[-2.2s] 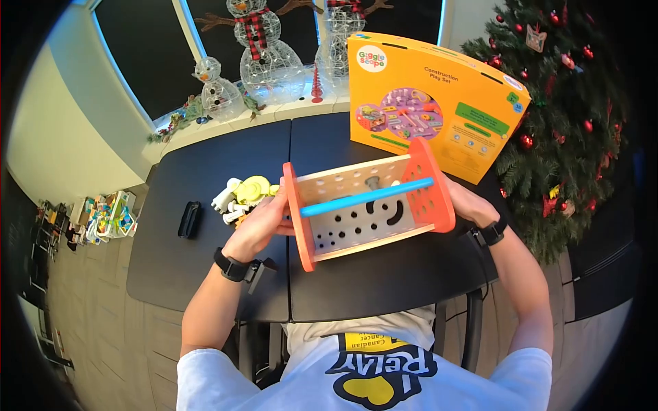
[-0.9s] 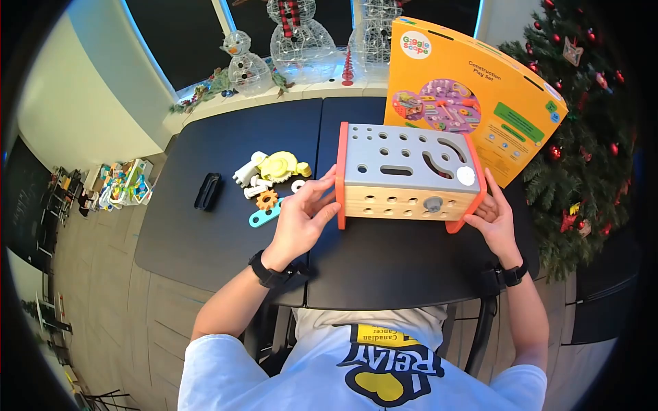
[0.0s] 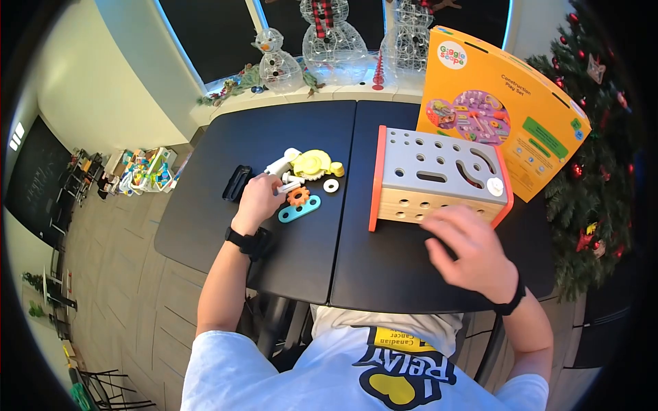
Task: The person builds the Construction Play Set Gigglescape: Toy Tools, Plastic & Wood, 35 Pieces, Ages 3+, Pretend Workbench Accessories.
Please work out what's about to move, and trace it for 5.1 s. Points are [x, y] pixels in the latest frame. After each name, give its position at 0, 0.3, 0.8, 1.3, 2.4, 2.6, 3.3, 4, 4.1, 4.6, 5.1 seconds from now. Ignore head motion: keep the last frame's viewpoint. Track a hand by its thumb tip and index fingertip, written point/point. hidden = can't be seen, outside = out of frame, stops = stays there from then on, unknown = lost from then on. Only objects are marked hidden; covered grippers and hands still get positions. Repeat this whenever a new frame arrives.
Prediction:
orange toy gear: [298, 196] [298, 196] [294, 196] [293, 199] [403, 236] [421, 234] [441, 221] [451, 213] [451, 213] [454, 206] [431, 208]
white toy bolt: [288, 187] [278, 186] [273, 191] [278, 191] [410, 225] [428, 224] [445, 222] [449, 218] [450, 218] [450, 212] [431, 215]
left hand: [280, 194]/[278, 186] [272, 194]/[269, 183] [267, 198]/[268, 183] [275, 198]/[272, 182] [390, 248]/[390, 229] [408, 248]/[409, 227] [427, 233]/[446, 182] [423, 226]/[443, 182] [425, 225]/[443, 183] [425, 221]/[442, 182] [392, 175]/[394, 155]
right hand: [433, 245]/[428, 227] [329, 263]/[327, 240] [292, 217]/[305, 187] [295, 205]/[299, 182] [398, 251]/[408, 231] [415, 248]/[426, 230] [435, 234]/[436, 212] [444, 224]/[446, 210] [445, 222]/[448, 212] [445, 224]/[448, 215] [477, 200]/[482, 164]

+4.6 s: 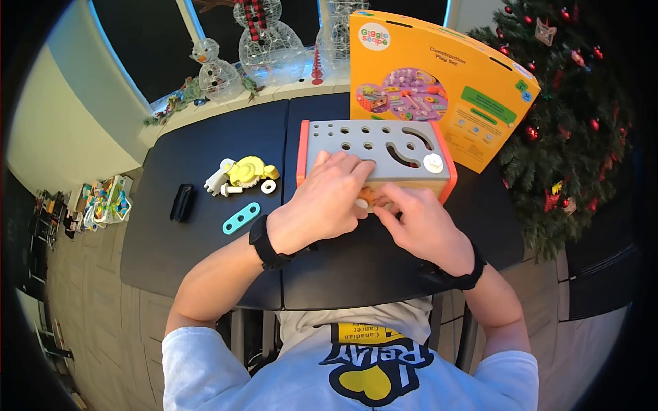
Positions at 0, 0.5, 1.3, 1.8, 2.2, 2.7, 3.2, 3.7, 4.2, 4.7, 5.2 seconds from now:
wooden toy toolbox workbench: [375, 166] [373, 168] [363, 176] [358, 178] [359, 179] [356, 179] [362, 179] [377, 183] [369, 182] [377, 180] [383, 180]
yellow toy circular saw: [245, 172] [245, 172] [245, 167] [259, 103] [288, 118] [301, 128] [309, 119] stops
orange toy gear: [367, 195] [344, 146] stops
white toy bolt: [362, 203] [343, 138] stops
white toy bolt: [231, 190] [231, 190] [231, 190] [231, 190] [231, 190] [231, 190] [231, 190] [232, 191] [291, 177] [304, 169] [308, 182]
left hand: [360, 212]/[371, 168] [312, 171]/[311, 151] [217, 165]/[221, 150] [241, 115]/[238, 85] [293, 128]/[286, 88] [302, 143]/[294, 94] [265, 141]/[263, 119] [230, 195]/[232, 183] [288, 191]/[287, 174] [305, 207]/[312, 159] [320, 237]/[332, 177]
right hand: [379, 212]/[381, 202] [414, 181]/[415, 143] [407, 201]/[403, 154] [402, 203]/[400, 157] [401, 202]/[401, 157] [402, 203]/[401, 157] [409, 197]/[407, 156] [426, 193]/[420, 153] [425, 191]/[421, 151] [428, 190]/[441, 126] [434, 214]/[428, 185]

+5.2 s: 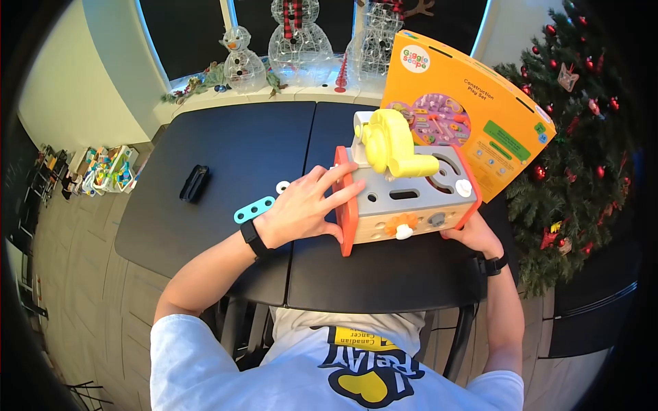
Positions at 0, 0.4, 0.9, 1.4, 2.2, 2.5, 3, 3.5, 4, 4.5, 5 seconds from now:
wooden toy toolbox workbench: [405, 195] [406, 193] [393, 197] stops
white toy nut: [283, 187] [283, 187] [283, 187] [283, 187] [279, 183] [306, 157] [364, 210] [358, 202] [346, 197] stops
left hand: [336, 240]/[360, 184] [338, 225]/[340, 141] [330, 186]/[330, 147] [311, 180]/[310, 156] [278, 189]/[283, 177] [304, 174]/[313, 151] [353, 219]/[377, 197] [301, 178]/[303, 176] [315, 192]/[320, 190] stops
right hand: [442, 234]/[441, 207] [457, 238]/[456, 195] [444, 229]/[442, 211] [463, 209]/[469, 183] [391, 233]/[388, 215] [380, 222]/[375, 200] [370, 213]/[360, 195] [360, 208]/[360, 201] [351, 200]/[349, 191] stops

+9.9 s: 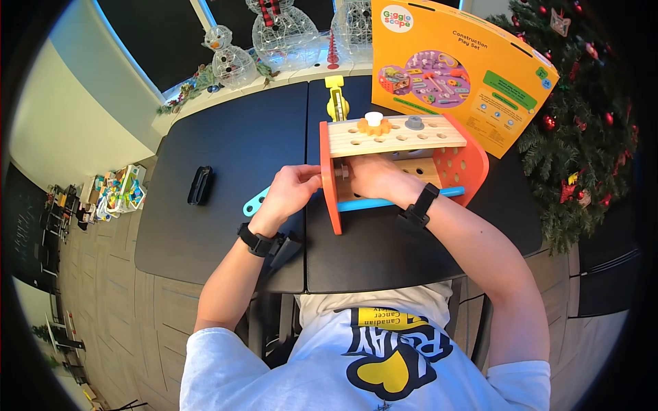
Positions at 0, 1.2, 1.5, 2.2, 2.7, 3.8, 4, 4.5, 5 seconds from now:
right hand: [356, 175]/[348, 166] [352, 176]/[345, 165] [354, 178]/[349, 170] [351, 171]/[345, 161] [353, 182]/[347, 172] [354, 179]/[348, 170] [352, 176]/[346, 168] [348, 178]/[344, 168] [346, 188]/[343, 169]

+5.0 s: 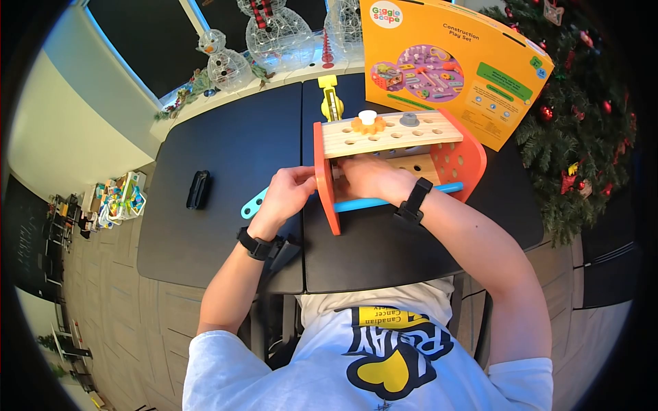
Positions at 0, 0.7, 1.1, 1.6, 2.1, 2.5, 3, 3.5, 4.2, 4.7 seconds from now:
wooden toy toolbox workbench: [394, 165] [394, 165] [394, 165] [394, 165] [394, 165] [394, 165] [400, 158] [391, 150] [388, 147] [387, 145]
teal three-hole strip: [254, 206] [254, 206] [254, 206] [254, 206] [254, 206] [254, 206] [254, 206] [254, 206] [263, 199] [321, 145]
left hand: [318, 177]/[321, 172] [319, 176]/[321, 172] [319, 177]/[321, 172] [318, 177]/[321, 172] [317, 172]/[321, 168] [309, 136]/[323, 153] [323, 137]/[326, 131] [329, 190]/[315, 134] [263, 215]/[258, 193] [305, 158]/[316, 131]
right hand: [342, 187]/[338, 168] [336, 183]/[331, 165] [334, 181]/[331, 164] [337, 181]/[331, 164] [345, 176]/[342, 162] [468, 134]/[470, 121] [474, 128]/[453, 129] [462, 178]/[458, 139] [461, 169]/[460, 126] [457, 167]/[457, 122]

